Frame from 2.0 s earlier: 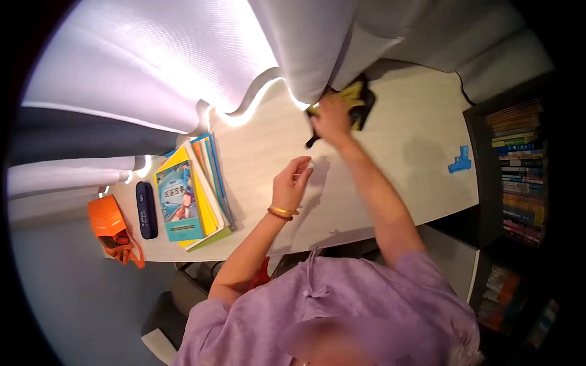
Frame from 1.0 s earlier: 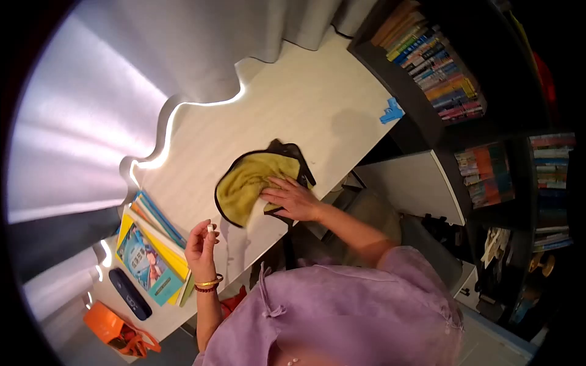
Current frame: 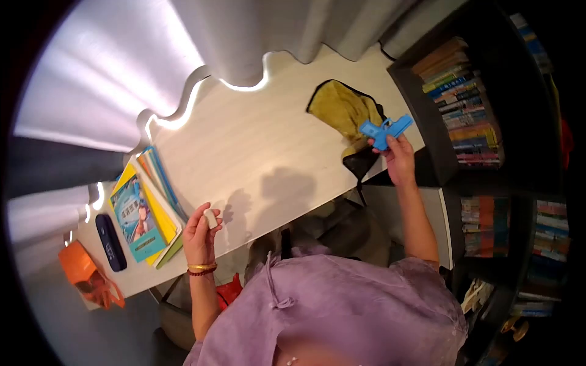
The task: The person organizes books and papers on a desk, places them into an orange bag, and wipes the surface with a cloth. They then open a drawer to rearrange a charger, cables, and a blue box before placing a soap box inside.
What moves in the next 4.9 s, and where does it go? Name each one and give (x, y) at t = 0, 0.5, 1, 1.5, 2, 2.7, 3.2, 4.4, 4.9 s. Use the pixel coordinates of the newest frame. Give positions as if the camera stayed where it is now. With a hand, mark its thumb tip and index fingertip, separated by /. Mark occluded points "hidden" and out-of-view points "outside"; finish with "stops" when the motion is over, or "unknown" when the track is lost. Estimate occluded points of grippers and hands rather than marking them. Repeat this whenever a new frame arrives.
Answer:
blue toy pistol: (385, 131) (185, 255) (156, 331) (158, 329) (159, 322) outside (157, 351) hidden hidden
small white eraser: (211, 219) (165, 308) (162, 353) hidden hidden hidden outside (86, 311) (94, 284)
left hand: (203, 217)/(206, 205) (171, 306)/(163, 295) (161, 351)/(158, 347) (165, 347)/(167, 342) (176, 347)/(179, 342) outside outside (87, 308)/(83, 307) (106, 283)/(97, 275)
right hand: (389, 137)/(384, 126) (178, 282)/(167, 275) (153, 346)/(150, 341) (158, 342)/(160, 341) (157, 332)/(160, 331) outside (160, 360)/(162, 358) (82, 282)/(83, 281) (103, 279)/(105, 281)

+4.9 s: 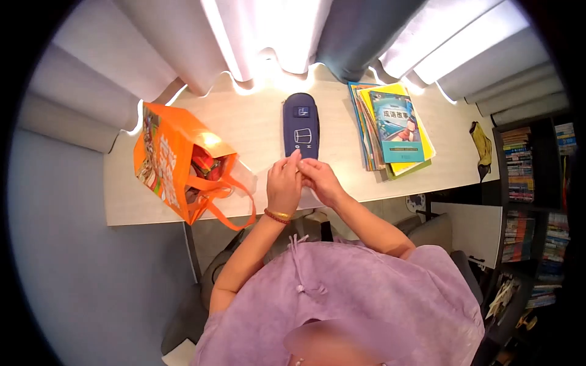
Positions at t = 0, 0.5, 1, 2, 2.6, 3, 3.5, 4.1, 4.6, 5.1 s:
small white eraser: (254, 167) (330, 134) hidden hidden hidden hidden hidden hidden hidden hidden
orange tote bag: (183, 163) (183, 163) (183, 163) (183, 163) (183, 163) (183, 163) (183, 163) (183, 163) (183, 163) (214, 162)
navy pencil case: (301, 126) (298, 125) (301, 126) (353, 124) stops
stack of colorful books: (394, 128) (394, 128) (394, 128) (391, 132) (388, 138) (383, 214) (115, 271) (96, 184) (98, 176) (114, 182)
left hand: (300, 172)/(295, 151) (310, 145)/(292, 126) (306, 147)/(295, 132) (380, 111)/(356, 118) (390, 134)/(355, 120) (448, 300)/(358, 238) (83, 280)/(84, 265) (87, 205)/(71, 195) (72, 199)/(62, 193) (383, 216)/(391, 189)
right hand: (303, 163)/(295, 168) (332, 123)/(333, 137) (335, 126)/(332, 131) (419, 122)/(411, 127) (418, 141)/(413, 145) (472, 228)/(458, 220) (112, 264)/(113, 268) (91, 202)/(105, 199) (145, 314)/(138, 303) (437, 215)/(433, 203)

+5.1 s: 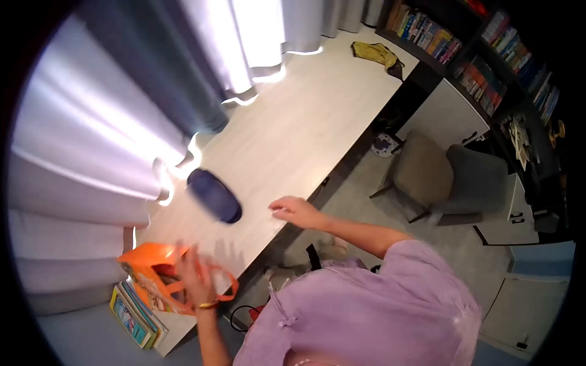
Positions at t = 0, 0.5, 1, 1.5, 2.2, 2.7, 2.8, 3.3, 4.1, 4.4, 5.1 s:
yellow and black cleaning cloth: (377, 56) (377, 56) (370, 47) (299, 72) (330, 102) (359, 89) (347, 108) (349, 111) (347, 103) stops
gray-fronted desk drawer: hidden hidden hidden hidden hidden hidden hidden hidden (370, 136) (385, 146) (402, 147)
left hand: (218, 254)/(207, 239) (311, 142)/(295, 125) (315, 113)/(301, 99) (314, 113)/(302, 100) (307, 111)/(296, 100) (309, 108)/(301, 96) (307, 108)/(300, 97) (369, 116)/(359, 97) (371, 101)/(362, 88) (371, 102)/(361, 89) (367, 111)/(356, 94)
right hand: (282, 211)/(279, 202) (378, 104)/(384, 91) (359, 54)/(363, 42) (304, 78)/(299, 74) (331, 109)/(328, 104) (358, 90)/(357, 87) (347, 112)/(344, 105) (403, 123)/(401, 124) (398, 130)/(387, 137) (421, 153)/(408, 154) (444, 160)/(436, 164)

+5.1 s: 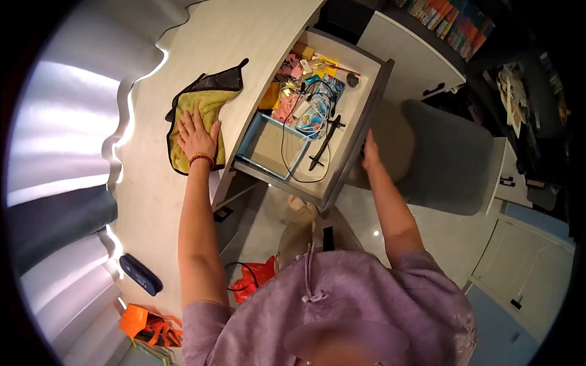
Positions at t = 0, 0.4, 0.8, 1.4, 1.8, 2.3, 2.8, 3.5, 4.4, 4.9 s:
gray chair with taupe seat: (423, 154) (423, 154) (423, 154) (424, 160) (430, 177) (448, 210) (438, 228) (422, 255) hidden hidden
left hand: (218, 123)/(196, 109) (219, 126)/(196, 113) (337, 187)/(323, 171) (335, 189)/(325, 173) (332, 190)/(326, 174) (332, 199)/(329, 180) (330, 197)/(327, 178) (319, 193)/(316, 172) (329, 189)/(320, 177) (327, 183)/(318, 177)
right hand: (370, 128)/(363, 131) (351, 123)/(353, 110) (447, 141)/(451, 126) (475, 181)/(472, 178) (473, 196)/(472, 193) (480, 232)/(480, 230) (470, 263)/(471, 261) (446, 314)/(443, 317) (380, 99)/(376, 94) (327, 83)/(308, 78)

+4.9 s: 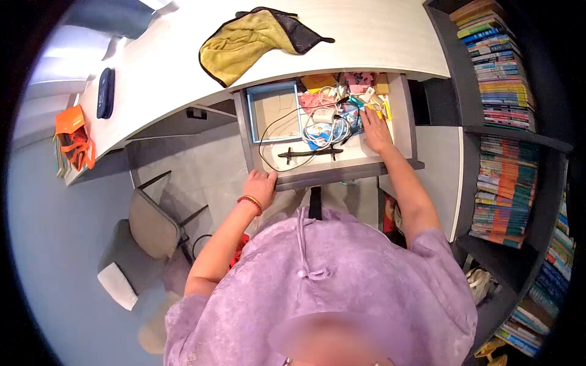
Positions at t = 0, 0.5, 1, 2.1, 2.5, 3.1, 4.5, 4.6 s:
flat blue printed box: (333, 129) (331, 132) (371, 147) (412, 47) (397, 34) stops
white charger with black cable: (323, 115) (323, 115) (323, 115) (323, 115) (323, 115) (329, 114) (293, 98) (293, 97)
left hand: (272, 190)/(272, 179) (272, 190)/(272, 178) (281, 170)/(281, 162) (298, 141)/(296, 130) (302, 157)/(300, 149) (308, 139)/(295, 107) (276, 98)/(294, 89) (276, 99)/(294, 89)
right hand: (368, 132)/(363, 112) (360, 148)/(355, 116) (399, 151)/(399, 152) (422, 69)/(431, 67) (384, 61)/(392, 56) (344, 125)/(335, 123) (320, 131)/(314, 134) (318, 133)/(313, 136)

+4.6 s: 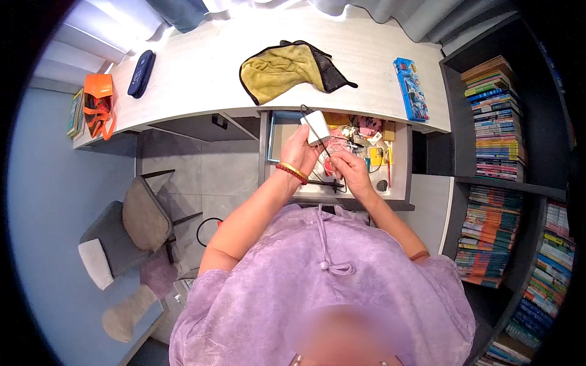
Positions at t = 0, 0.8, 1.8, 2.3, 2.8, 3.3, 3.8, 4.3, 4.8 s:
white charger with black cable: (316, 127) (320, 144) (320, 138) (313, 136) (312, 133) (318, 143) (306, 143) (312, 141) (309, 159)
left hand: (305, 125)/(320, 120) (319, 146)/(314, 135) (311, 133)/(320, 132) (310, 140)/(304, 129) (303, 129)/(310, 129) (311, 135)/(320, 135) (302, 143)/(299, 135) (302, 138)/(314, 137) (289, 132)/(316, 131)
right hand: (332, 160)/(327, 162) (348, 131)/(347, 140) (341, 152)/(339, 158) (335, 128)/(335, 130) (320, 167)/(315, 169) (338, 155)/(334, 157) (338, 138)/(335, 138) (322, 168)/(318, 167) (333, 157)/(336, 155)

